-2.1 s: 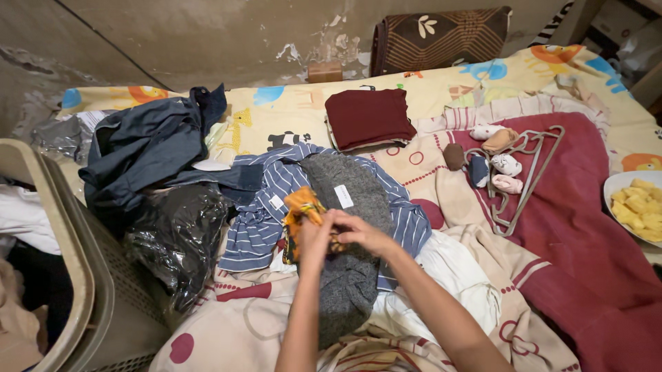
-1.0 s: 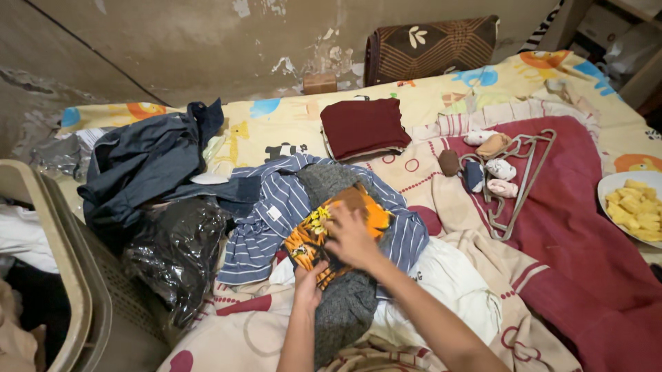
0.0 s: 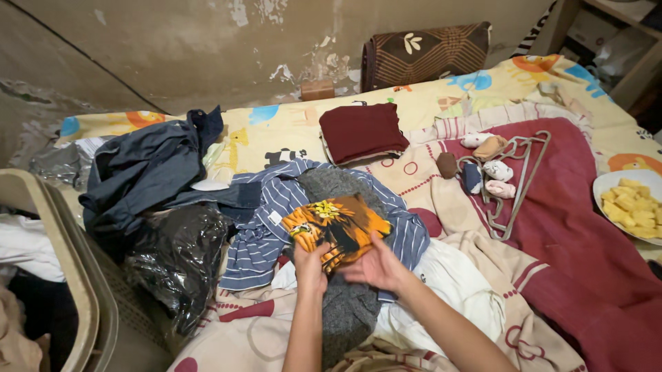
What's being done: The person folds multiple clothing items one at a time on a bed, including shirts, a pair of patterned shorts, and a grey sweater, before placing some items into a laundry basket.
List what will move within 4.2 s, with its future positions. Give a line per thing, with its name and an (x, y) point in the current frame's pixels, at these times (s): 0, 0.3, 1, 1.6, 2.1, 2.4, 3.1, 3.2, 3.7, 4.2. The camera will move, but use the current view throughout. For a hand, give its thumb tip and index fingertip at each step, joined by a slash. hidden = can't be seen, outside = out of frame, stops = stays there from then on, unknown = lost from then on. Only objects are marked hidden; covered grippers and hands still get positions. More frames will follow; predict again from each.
orange floral patterned shorts: (335, 229) (336, 234) (423, 143) (365, 119) stops
dark grey knit garment: (349, 284) (349, 284) (349, 284) (349, 284) (324, 198) (341, 237) (358, 264) (364, 270) (366, 264) (369, 280)
left hand: (329, 246)/(315, 226) (330, 260)/(312, 239) (305, 251)/(289, 232) (298, 255)/(285, 234) (309, 249)/(292, 230) (339, 261)/(342, 244) (321, 242)/(329, 240) (318, 244)/(323, 238) stops
right hand: (368, 236)/(343, 258) (379, 213)/(357, 213) (446, 134)/(432, 125) (391, 175)/(391, 169) (353, 218)/(355, 204) (344, 238)/(350, 219) (340, 241)/(331, 236) (352, 227)/(344, 219) (370, 221)/(375, 209) (365, 232)/(352, 221)

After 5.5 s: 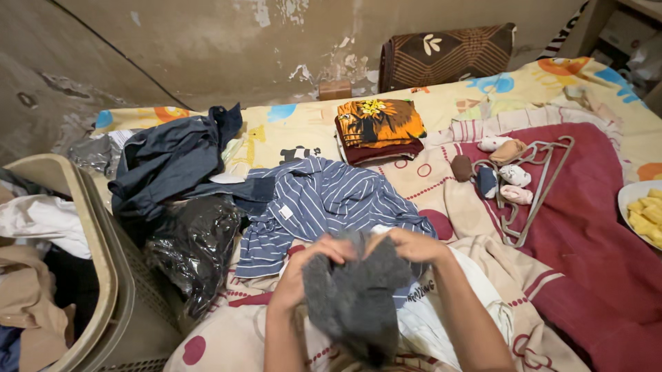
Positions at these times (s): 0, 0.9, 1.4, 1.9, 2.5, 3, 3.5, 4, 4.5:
dark grey knit garment: (354, 289) (337, 257) (339, 249) (339, 240) (347, 238) (348, 238) (346, 233) (349, 244) (329, 194)
left hand: (332, 264)/(339, 259) (266, 260)/(271, 220) (262, 251)/(264, 235) (262, 256)/(262, 237) (303, 262)/(291, 227) (310, 254)/(302, 230) (366, 266)/(352, 248) (326, 288)/(328, 268) (226, 240)/(209, 223)
right hand: (388, 254)/(367, 247) (409, 213)/(398, 198) (422, 213)/(412, 204) (427, 204)/(419, 197) (402, 221)/(399, 216) (392, 249)/(395, 240) (360, 251)/(361, 243) (380, 269)/(380, 255) (461, 168)/(455, 146)

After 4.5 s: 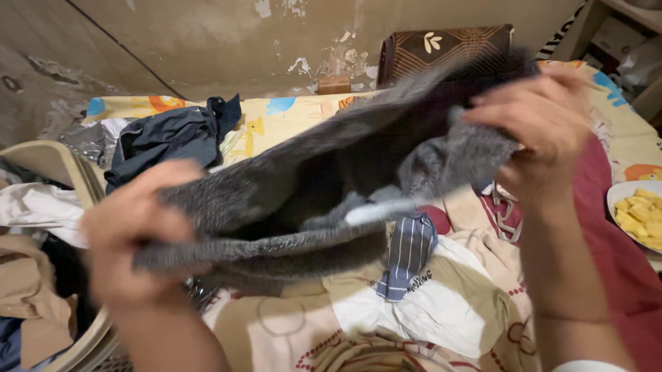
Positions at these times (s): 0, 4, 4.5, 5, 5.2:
dark grey knit garment: (336, 186) (345, 181) (382, 155) (359, 136) (328, 200)
left hand: (240, 227)/(223, 209) (345, 18)/(344, 4) (349, 204)/(317, 161) (257, 241)/(258, 229) (300, 267)/(300, 262)
right hand: (463, 164)/(458, 143) (377, 3)/(373, 26) unknown

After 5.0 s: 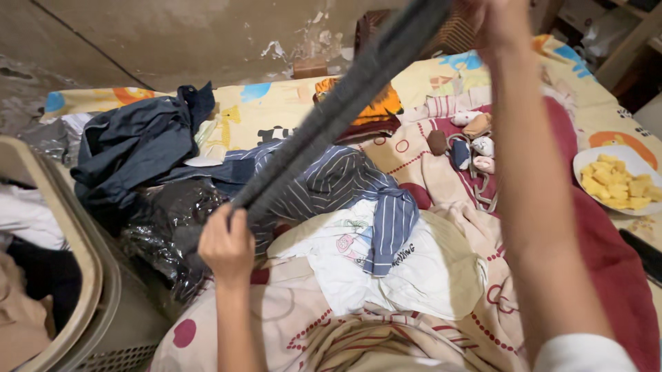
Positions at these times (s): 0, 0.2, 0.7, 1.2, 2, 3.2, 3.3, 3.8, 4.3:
dark grey knit garment: (336, 109) (310, 178) (304, 196) (304, 198) (303, 195) (304, 203) stops
left hand: (239, 223)/(238, 210) (286, 246)/(286, 241) (294, 254)/(296, 251) (294, 253)/(294, 252) (287, 251)/(288, 250) (378, 193)/(379, 192) stops
right hand: outside (434, 113)/(425, 108) (413, 174)/(411, 175) (376, 199)/(383, 192) (391, 179)/(395, 180) (388, 184)/(390, 184) (388, 182)/(390, 183) (393, 181)/(394, 180) (405, 171)/(406, 172)

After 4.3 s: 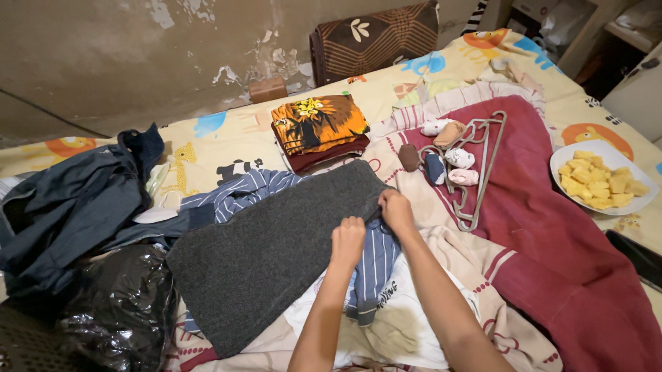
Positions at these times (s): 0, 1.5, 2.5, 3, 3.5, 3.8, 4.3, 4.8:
dark grey knit garment: (275, 250) (305, 224) (269, 124) (320, 249) (314, 233) stops
left hand: (356, 230)/(358, 228) (222, 251)/(222, 250) (4, 236)/outside (221, 363)/(227, 355) (213, 276)/(207, 280) (216, 274)/(204, 274) (218, 271)/(201, 267) (218, 265)/(202, 266)
right hand: (383, 199)/(383, 199) (429, 141)/(421, 131) (597, 31)/(593, 35) (458, 230)/(450, 222) (418, 198)/(425, 189) (419, 198)/(423, 198) (424, 197)/(428, 189) (410, 197)/(414, 194)

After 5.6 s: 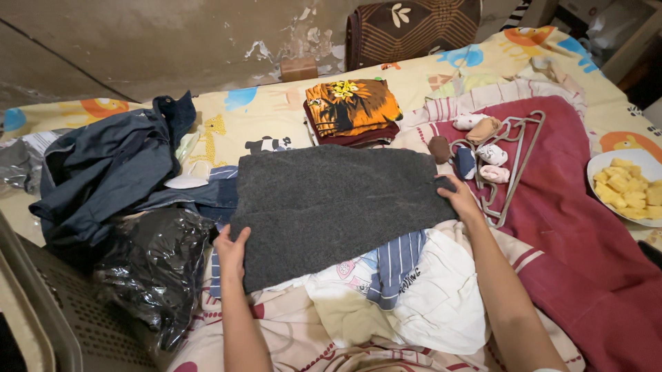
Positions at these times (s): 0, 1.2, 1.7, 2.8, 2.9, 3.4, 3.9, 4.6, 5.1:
dark grey knit garment: (334, 210) (338, 210) (342, 259) (349, 226) stops
left hand: (247, 229)/(242, 225) (237, 224)/(219, 225) (198, 264)/(180, 239) (262, 254)/(245, 241) (261, 260)/(257, 238) (257, 274)/(248, 259) (296, 249)/(269, 226) (342, 247)/(312, 219) (307, 240)/(277, 222)
right hand: (437, 193)/(436, 178) (449, 178)/(444, 177) (495, 194)/(480, 164) (452, 189)/(451, 183) (449, 193)/(451, 183) (451, 195)/(454, 186) (417, 207)/(415, 185) (372, 214)/(373, 201) (357, 215)/(353, 213)

